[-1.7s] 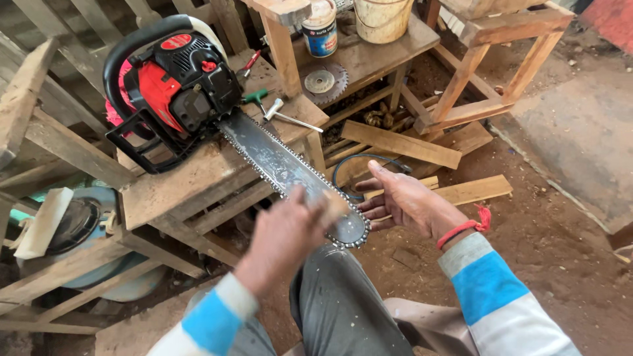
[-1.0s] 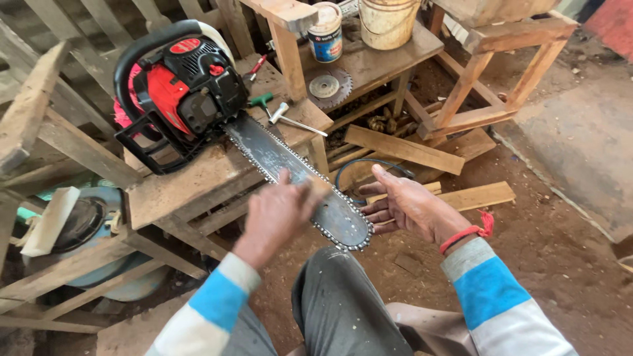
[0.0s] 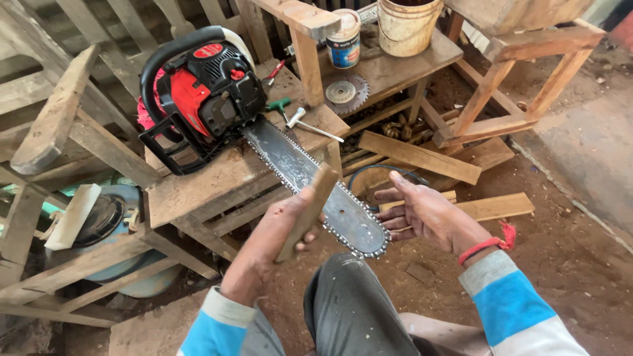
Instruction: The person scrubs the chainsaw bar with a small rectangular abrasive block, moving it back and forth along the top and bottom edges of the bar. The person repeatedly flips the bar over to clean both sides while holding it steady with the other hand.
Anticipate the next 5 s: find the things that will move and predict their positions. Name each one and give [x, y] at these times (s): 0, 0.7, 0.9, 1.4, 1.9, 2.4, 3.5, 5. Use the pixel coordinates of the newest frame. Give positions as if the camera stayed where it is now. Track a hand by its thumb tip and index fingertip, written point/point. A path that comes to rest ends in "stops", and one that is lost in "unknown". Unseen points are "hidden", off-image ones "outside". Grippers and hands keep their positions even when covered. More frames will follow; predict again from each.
brown rectangular abrasive block: [308, 211] [331, 220] [333, 222] [329, 221] [310, 224] [305, 223] [331, 212] [338, 207]
left hand: [311, 189]/[326, 199] [309, 188]/[351, 196] [312, 190]/[354, 197] [307, 194]/[341, 199] [296, 198]/[326, 205] [286, 200]/[343, 195] [345, 233]/[341, 212] [354, 235]/[359, 222]
right hand: [395, 176]/[376, 201] [389, 180]/[373, 201] [388, 181]/[373, 203] [389, 180]/[373, 202] [385, 185]/[374, 204] [382, 191]/[374, 208] [379, 196]/[371, 208] [383, 190]/[371, 212]

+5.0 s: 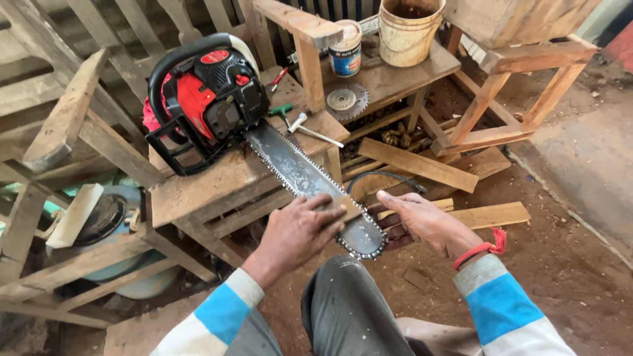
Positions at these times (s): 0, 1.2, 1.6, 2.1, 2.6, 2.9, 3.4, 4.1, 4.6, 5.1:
brown rectangular abrasive block: [336, 212] [359, 248] [360, 246] [351, 223] [360, 253] [357, 246] [346, 228] [342, 222] [355, 233] [347, 219]
left hand: [352, 239]/[357, 226] [357, 257]/[360, 237] [356, 257]/[359, 239] [353, 261]/[355, 242] [360, 260]/[363, 242] [360, 259]/[363, 238] [345, 243]/[345, 225] [348, 234]/[345, 220] [354, 245]/[352, 229] [353, 242]/[350, 225]

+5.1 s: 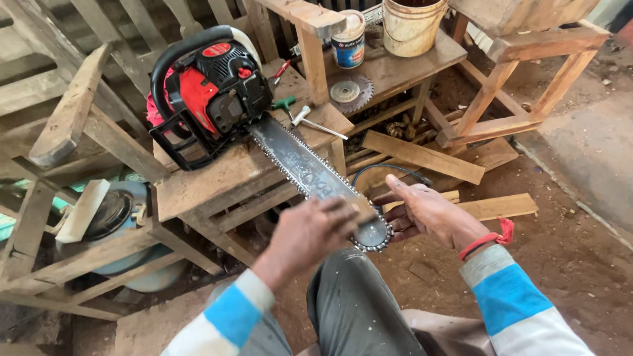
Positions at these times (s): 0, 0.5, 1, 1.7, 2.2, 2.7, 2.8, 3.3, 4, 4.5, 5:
brown rectangular abrasive block: [351, 213] [337, 203] [355, 227] [346, 216] [360, 234] [355, 226] [340, 209] [335, 205] [363, 234] [354, 222] [345, 212]
left hand: [357, 236]/[355, 218] [349, 224]/[347, 209] [356, 235]/[354, 219] [354, 235]/[355, 219] [360, 245]/[359, 228] [356, 246]/[354, 229] [344, 225]/[342, 211] [348, 218]/[346, 206] [361, 252]/[362, 236] [358, 242]/[355, 225] [354, 230]/[351, 216]

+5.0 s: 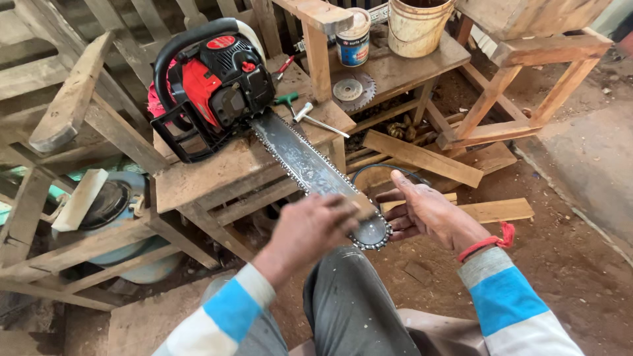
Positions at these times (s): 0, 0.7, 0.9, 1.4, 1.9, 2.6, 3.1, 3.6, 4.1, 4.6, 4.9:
brown rectangular abrasive block: [350, 210] [323, 201] [324, 197] [322, 197] [293, 169] [377, 177] [373, 181] [362, 207] [349, 200] [347, 211] [342, 203]
left hand: [359, 228]/[356, 214] [302, 182]/[333, 182] [302, 176]/[340, 176] [299, 176]/[337, 176] [276, 154]/[300, 154] [330, 172]/[310, 147] [321, 197]/[315, 188] [315, 194]/[321, 195] [314, 196]/[323, 198] [308, 193]/[321, 195] [310, 193]/[323, 193]
right hand: [397, 174]/[378, 202] [397, 173]/[379, 200] [395, 175]/[379, 200] [390, 180]/[378, 206] [389, 184]/[396, 201] [379, 183]/[381, 154] [364, 208]/[378, 162] [352, 229]/[365, 185] [341, 217]/[355, 183] [333, 225]/[350, 191] [333, 217]/[351, 191]

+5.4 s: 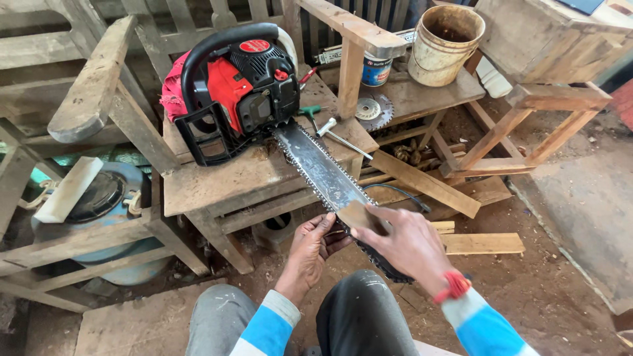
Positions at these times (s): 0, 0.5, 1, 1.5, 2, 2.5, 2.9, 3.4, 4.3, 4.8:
brown rectangular abrasive block: [364, 222] [362, 216] [365, 222] [361, 216] [319, 173] [330, 179] [321, 172] [317, 165] [323, 170] [297, 147]
left hand: [329, 212]/[341, 217] [329, 215]/[339, 218] [327, 214]/[338, 218] [324, 212]/[333, 214] [319, 215]/[326, 215] [313, 197]/[320, 195] [310, 194]/[317, 196] [313, 196]/[319, 195] [311, 196]/[318, 194] [306, 194]/[315, 195]
right hand: [356, 234]/[373, 208] [351, 228]/[368, 201] [354, 236]/[369, 208] [350, 229]/[368, 205] [312, 183]/[330, 167] [322, 189]/[339, 171] [313, 183]/[332, 165] [308, 176]/[324, 159] [312, 181]/[327, 165] [290, 154]/[303, 143]

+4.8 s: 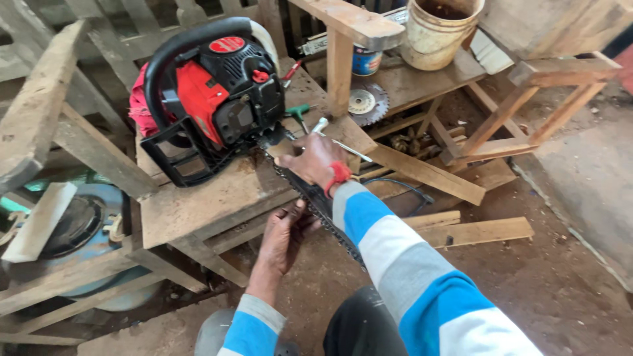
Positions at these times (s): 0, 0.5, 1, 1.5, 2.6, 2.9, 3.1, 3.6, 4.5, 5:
brown rectangular abrasive block: [287, 152] [363, 220] [347, 211] [414, 274] [400, 257] [432, 288] [392, 251] [413, 274] [385, 246] [379, 243]
left hand: [300, 204]/[310, 204] [309, 209]/[316, 205] [328, 236]/[338, 235] [344, 247]/[354, 246] [358, 261]/[370, 259] [359, 261]/[369, 260] [360, 261]/[370, 260] [358, 261]/[367, 258] stops
right hand: [279, 162]/[293, 148] [353, 238]/[372, 210] [340, 225]/[351, 201] [404, 300]/[416, 250] [393, 284]/[405, 241] [417, 313]/[429, 260] [383, 274]/[394, 233] [403, 298]/[414, 250] [382, 268]/[394, 230] [373, 264]/[386, 232]

